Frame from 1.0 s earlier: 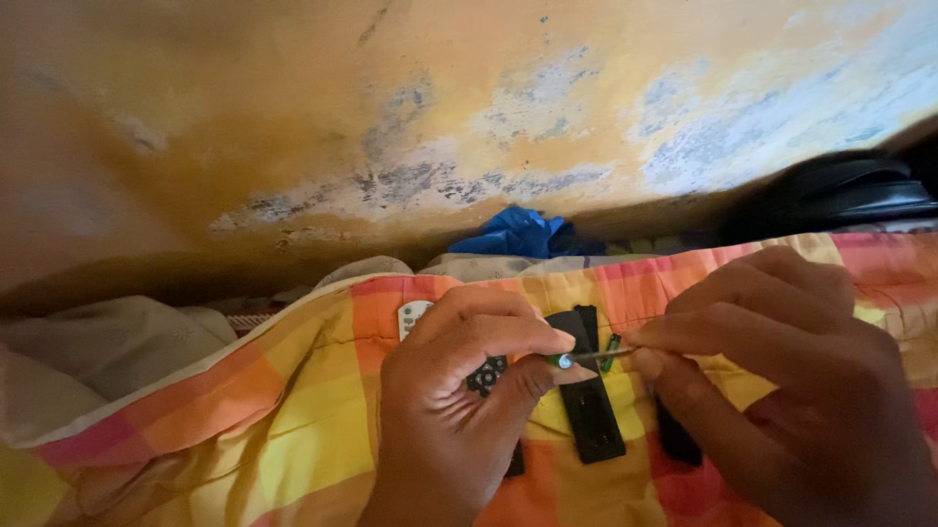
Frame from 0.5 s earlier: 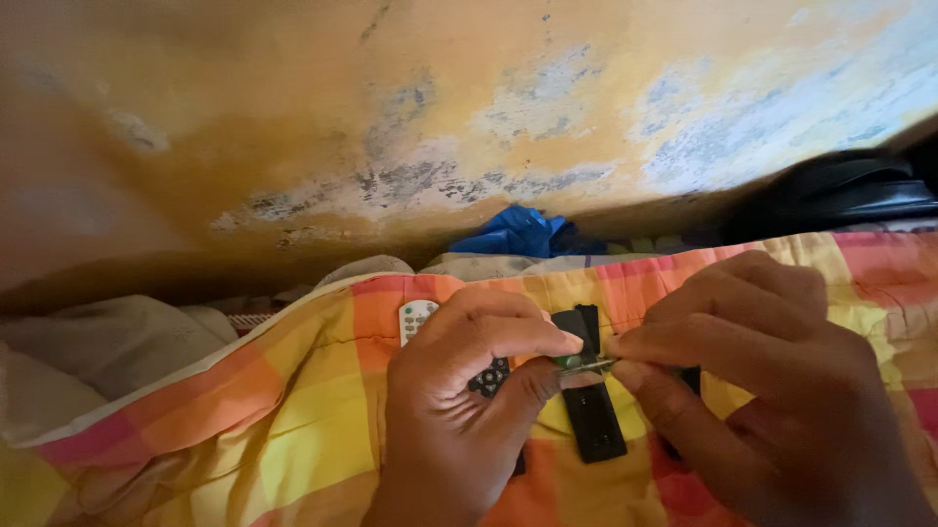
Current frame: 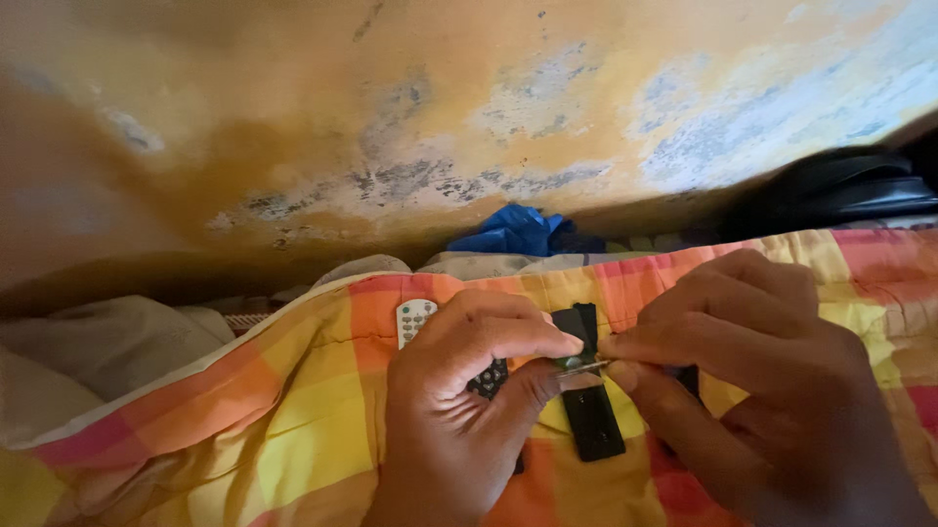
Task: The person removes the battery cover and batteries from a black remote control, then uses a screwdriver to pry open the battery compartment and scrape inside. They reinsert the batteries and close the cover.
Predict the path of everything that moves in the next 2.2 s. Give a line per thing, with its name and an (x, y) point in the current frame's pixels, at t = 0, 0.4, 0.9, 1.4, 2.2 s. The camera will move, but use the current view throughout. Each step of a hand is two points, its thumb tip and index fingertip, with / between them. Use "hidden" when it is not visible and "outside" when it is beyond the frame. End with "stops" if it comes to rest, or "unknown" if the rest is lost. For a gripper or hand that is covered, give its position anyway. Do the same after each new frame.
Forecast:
green battery: (567, 362) (555, 363) (551, 353) (538, 316) (551, 345)
small metal screwdriver: (588, 367) (588, 354) (613, 331) (592, 305) (576, 337)
left hand: (564, 368)/(566, 344) (548, 370)/(551, 349) (563, 360)/(540, 341) (535, 339)/(500, 329) (562, 357)/(565, 330)
right hand: (623, 372)/(633, 350) (638, 370)/(639, 343) (658, 339)/(661, 323) (626, 323)/(625, 312) (608, 344)/(606, 327)

